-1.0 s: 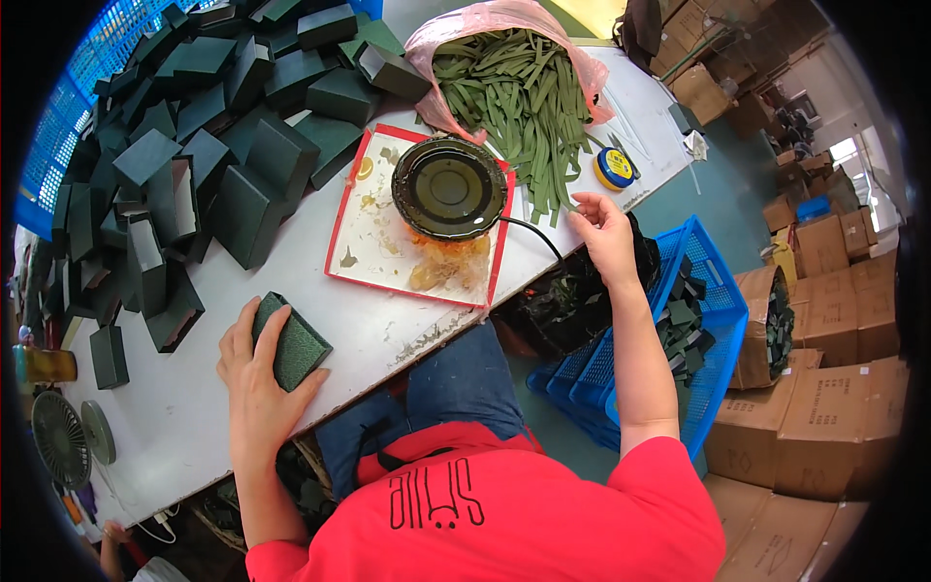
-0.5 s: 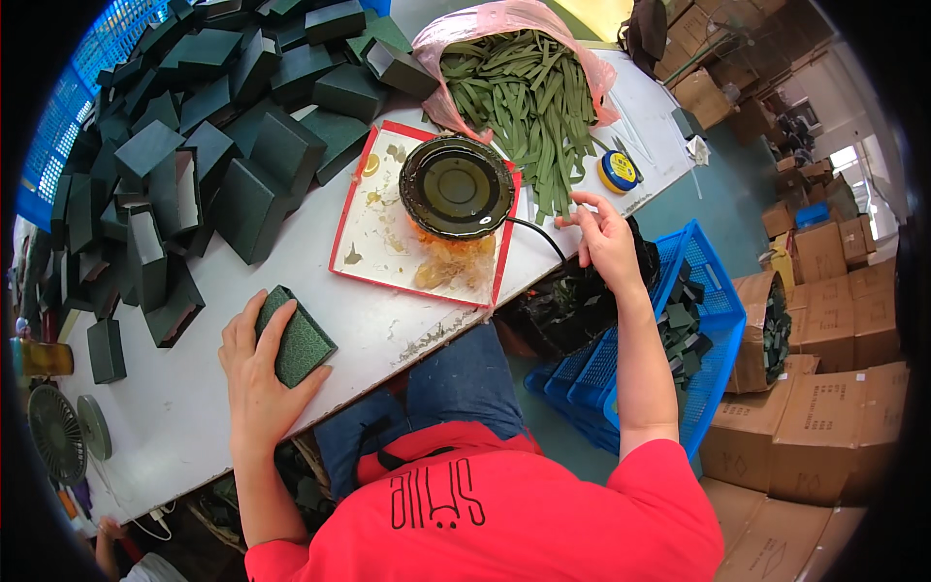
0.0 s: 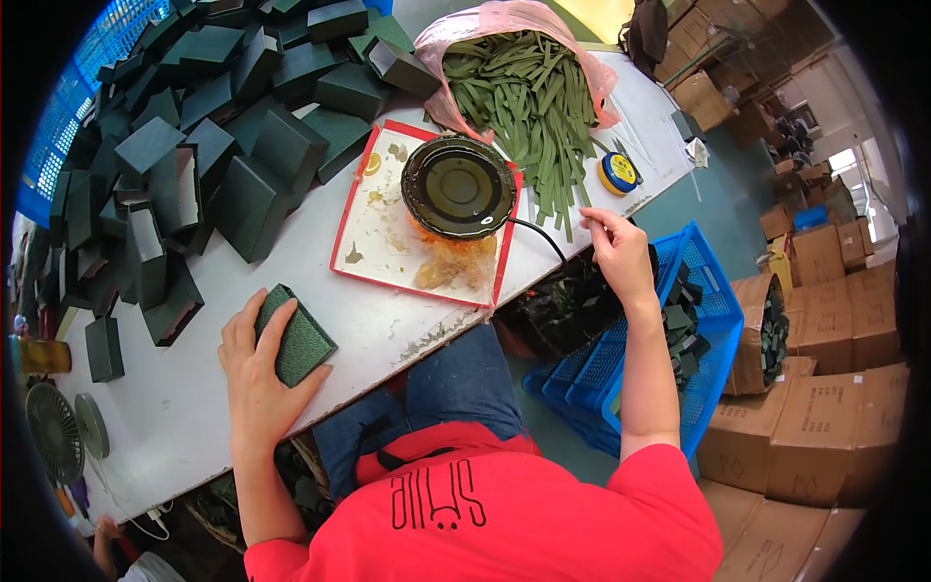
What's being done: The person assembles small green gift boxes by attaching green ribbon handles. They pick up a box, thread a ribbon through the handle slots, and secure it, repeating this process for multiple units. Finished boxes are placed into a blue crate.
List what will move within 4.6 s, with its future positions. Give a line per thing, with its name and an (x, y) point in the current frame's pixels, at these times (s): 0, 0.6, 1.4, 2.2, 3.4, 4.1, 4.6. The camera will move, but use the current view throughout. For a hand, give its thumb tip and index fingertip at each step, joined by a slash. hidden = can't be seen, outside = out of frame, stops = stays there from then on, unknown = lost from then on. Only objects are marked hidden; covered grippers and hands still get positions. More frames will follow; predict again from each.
small dark green gift box: (295, 339) (298, 339) (297, 338) (346, 371) (334, 360) (311, 375) (351, 374)
olive green ribbon strip: (585, 201) (513, 257) (499, 274) (401, 387) (385, 371) (447, 336) (453, 328)
left hand: (312, 374)/(286, 309) (310, 375)/(290, 309) (309, 374)/(291, 309) (369, 415)/(339, 318) (356, 396)/(324, 311) (338, 420)/(294, 332) (365, 414)/(344, 330)
right hand: (594, 225)/(584, 218) (522, 254)/(509, 247) (501, 231)/(500, 242) (404, 391)/(415, 393) (443, 384)/(427, 379) (526, 289)/(499, 273) (512, 244)/(496, 254)

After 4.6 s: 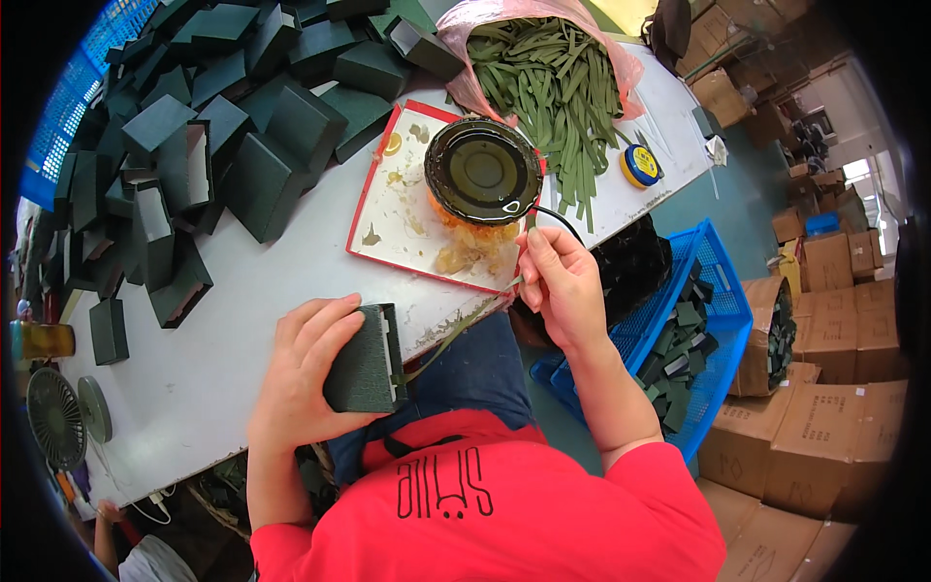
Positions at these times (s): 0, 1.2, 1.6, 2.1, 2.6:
small dark green gift box: (365, 359) (381, 383) (381, 387) (380, 384) (376, 371)
olive green ribbon strip: (473, 316) (430, 408) (430, 412) (442, 387) (438, 366)
left hand: (378, 401)/(360, 315) (391, 425)/(381, 320) (392, 426)/(383, 321) (388, 422)/(384, 329) (384, 407)/(376, 313)
right hand: (537, 232)/(519, 241) (435, 348)/(442, 357) (422, 352)/(441, 365) (432, 334)/(424, 352) (454, 327)/(459, 322)

